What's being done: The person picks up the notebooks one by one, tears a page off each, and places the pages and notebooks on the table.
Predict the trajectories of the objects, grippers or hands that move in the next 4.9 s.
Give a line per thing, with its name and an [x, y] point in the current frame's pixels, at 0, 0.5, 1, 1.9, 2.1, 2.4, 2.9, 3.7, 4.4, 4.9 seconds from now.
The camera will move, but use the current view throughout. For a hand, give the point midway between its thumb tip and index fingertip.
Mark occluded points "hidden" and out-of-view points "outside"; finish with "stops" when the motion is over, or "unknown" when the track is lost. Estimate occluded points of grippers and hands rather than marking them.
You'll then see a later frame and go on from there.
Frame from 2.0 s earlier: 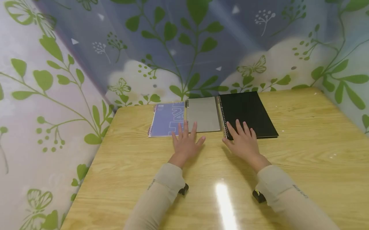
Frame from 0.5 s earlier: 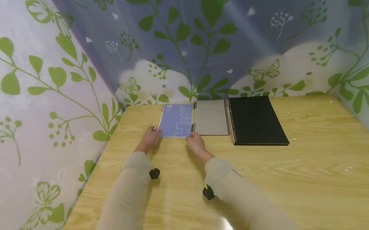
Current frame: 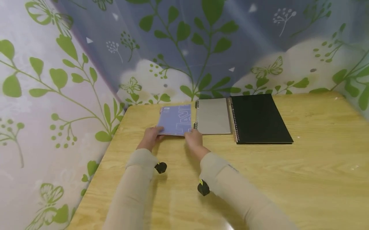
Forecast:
purple spiral notebook: [175, 120] [173, 123] [170, 147] [171, 153] [171, 153] [171, 155] [162, 155] [152, 154] stops
left hand: [163, 128] [161, 131] [156, 155] [161, 153] [170, 149] [169, 145] [146, 141] [125, 153] [150, 146] [151, 146]
right hand: [188, 132] [189, 132] [185, 147] [188, 154] [182, 145] [171, 139] [178, 140] [183, 139] [181, 141] [180, 142]

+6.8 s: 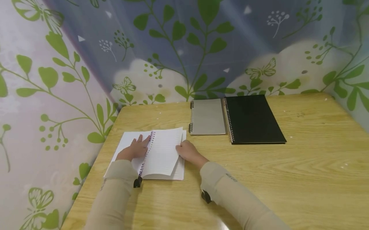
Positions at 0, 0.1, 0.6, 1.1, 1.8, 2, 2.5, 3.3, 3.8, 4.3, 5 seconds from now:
white lined notebook page: [163, 151] [163, 151] [163, 152] [164, 155] [165, 155] [165, 154] [166, 154] [170, 152] [175, 153] [179, 149] [279, 107]
left hand: [150, 139] [151, 139] [151, 139] [151, 139] [151, 140] [151, 139] [151, 139] [151, 139] [138, 139] [118, 168] [117, 167]
right hand: [180, 147] [180, 147] [180, 149] [181, 148] [179, 157] [181, 154] [182, 154] [186, 154] [187, 152] [196, 142] [296, 115]

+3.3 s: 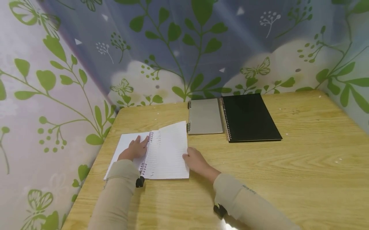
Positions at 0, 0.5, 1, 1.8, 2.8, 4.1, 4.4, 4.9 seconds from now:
purple spiral notebook: [145, 155] [145, 154] [146, 154] [147, 155] [146, 154] [160, 153] [159, 151] [158, 149]
white lined notebook page: [168, 151] [173, 153] [177, 148] [273, 105] [309, 123] [297, 117] stops
left hand: [149, 140] [137, 140] [117, 169] [115, 168] [109, 159] [167, 161] [170, 163] [168, 147]
right hand: [184, 154] [185, 152] [194, 141] [290, 113] [324, 132] [300, 125] [285, 123] [246, 123]

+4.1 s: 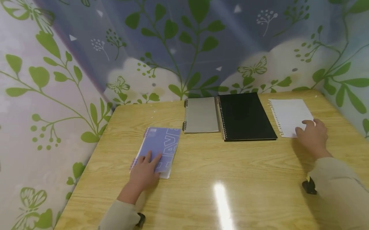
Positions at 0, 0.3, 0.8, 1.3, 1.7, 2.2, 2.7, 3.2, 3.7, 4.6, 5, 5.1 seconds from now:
purple spiral notebook: [156, 151] [155, 150] [154, 148] [147, 149] stops
gray spiral notebook: [201, 115] [201, 115] [201, 115] [201, 115] [201, 115] [200, 114] [200, 116] [199, 141] [200, 145] [196, 145] [192, 144] [191, 145]
left hand: [163, 160] [166, 161] [163, 146] [183, 124] [185, 121] [190, 122] [187, 126] [185, 154] [186, 151] [185, 125] [165, 129] [158, 133]
right hand: [295, 125] [281, 122] [242, 123] [214, 124] [211, 126] [215, 124] [216, 122] [215, 144] [217, 151] [187, 136] [202, 133] [208, 133]

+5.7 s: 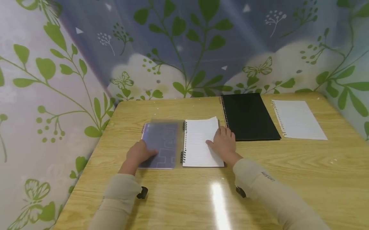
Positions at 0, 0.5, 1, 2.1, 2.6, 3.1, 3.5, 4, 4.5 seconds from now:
left hand: [152, 147] [152, 146] [167, 134] [183, 131] [182, 131] unknown
right hand: [212, 135] [210, 131] [210, 129] [213, 135] [214, 135] [215, 132] [218, 146] [221, 150] [223, 149]

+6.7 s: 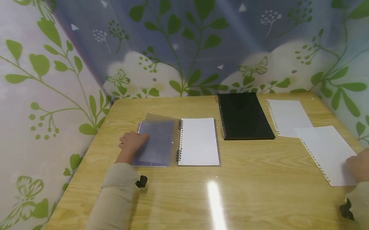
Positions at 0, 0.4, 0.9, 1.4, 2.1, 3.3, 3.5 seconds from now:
gray spiral notebook: [181, 141] [183, 141] [197, 142] [199, 137] [194, 139] stops
left hand: [146, 137] [152, 130] [183, 128] [206, 147] unknown
right hand: [355, 155] [302, 126] [209, 119] [212, 127] [207, 141] [264, 124] [264, 125]

